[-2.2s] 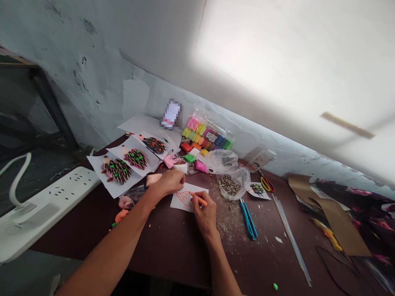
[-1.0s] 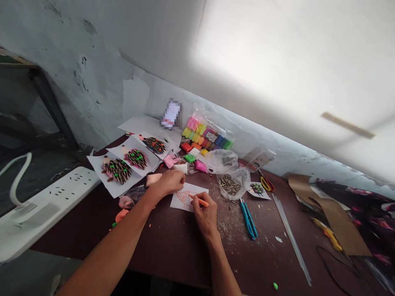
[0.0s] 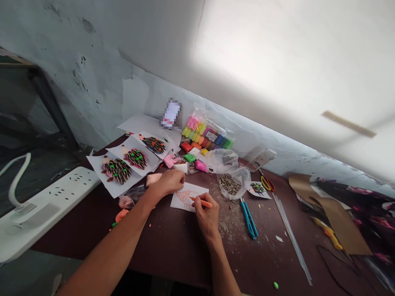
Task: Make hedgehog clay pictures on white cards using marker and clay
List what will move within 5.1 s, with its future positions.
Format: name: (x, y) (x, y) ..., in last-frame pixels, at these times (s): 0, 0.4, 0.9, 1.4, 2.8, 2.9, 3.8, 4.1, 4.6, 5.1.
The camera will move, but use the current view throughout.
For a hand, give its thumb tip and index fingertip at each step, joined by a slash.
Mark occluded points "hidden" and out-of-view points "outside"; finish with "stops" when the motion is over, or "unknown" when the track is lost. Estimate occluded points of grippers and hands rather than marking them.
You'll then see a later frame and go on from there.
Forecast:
right hand: (197, 196)/(195, 204) (195, 197)/(194, 205) (195, 199)/(195, 206) (195, 199)/(194, 206) (205, 195)/(202, 200) (205, 193)/(202, 196) (202, 193)/(199, 198) (203, 192)/(201, 197) (198, 193)/(196, 198) (199, 194)/(197, 199)

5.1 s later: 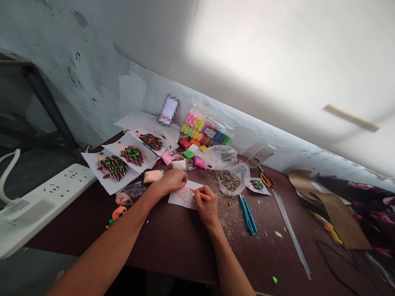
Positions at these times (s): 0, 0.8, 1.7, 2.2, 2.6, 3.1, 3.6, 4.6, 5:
orange marker: (202, 195) (204, 196) (201, 198) (203, 199) (201, 198) (203, 200) (200, 201) stops
right hand: (197, 190)/(196, 196) (198, 191)/(197, 196) (195, 193)/(194, 199) (196, 193)/(195, 200) (195, 194)/(194, 200) (197, 194)/(196, 202) (194, 196)/(193, 202) stops

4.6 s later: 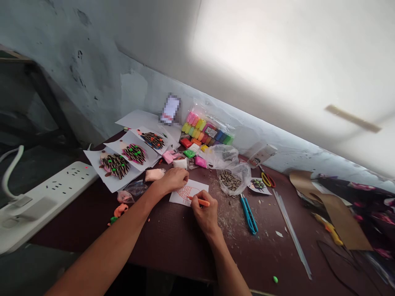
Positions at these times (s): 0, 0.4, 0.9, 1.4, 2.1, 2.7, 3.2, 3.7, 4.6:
orange marker: (201, 201) (200, 202) (201, 202) (209, 197) (203, 196) stops
right hand: (195, 196)/(194, 203) (195, 197)/(194, 204) (195, 197)/(195, 204) (203, 191)/(201, 197) (197, 190)/(195, 195) stops

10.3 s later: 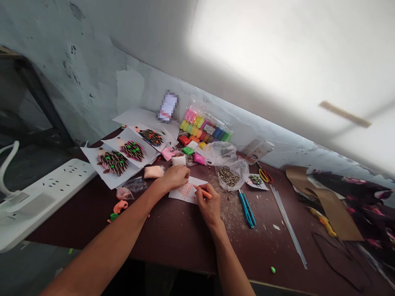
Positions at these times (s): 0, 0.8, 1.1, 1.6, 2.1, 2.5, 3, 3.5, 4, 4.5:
orange marker: (204, 192) (204, 194) (208, 194) (204, 194) (204, 195) (205, 195) (204, 195) (207, 194) (211, 188) (208, 183)
right hand: (198, 187)/(197, 192) (198, 188)/(197, 193) (201, 188)/(199, 194) (197, 189)/(196, 194) (198, 190)/(196, 195) (199, 189)/(198, 196) (198, 190)/(197, 196) (201, 188)/(199, 194) (209, 185)/(205, 178) (209, 182)/(202, 176)

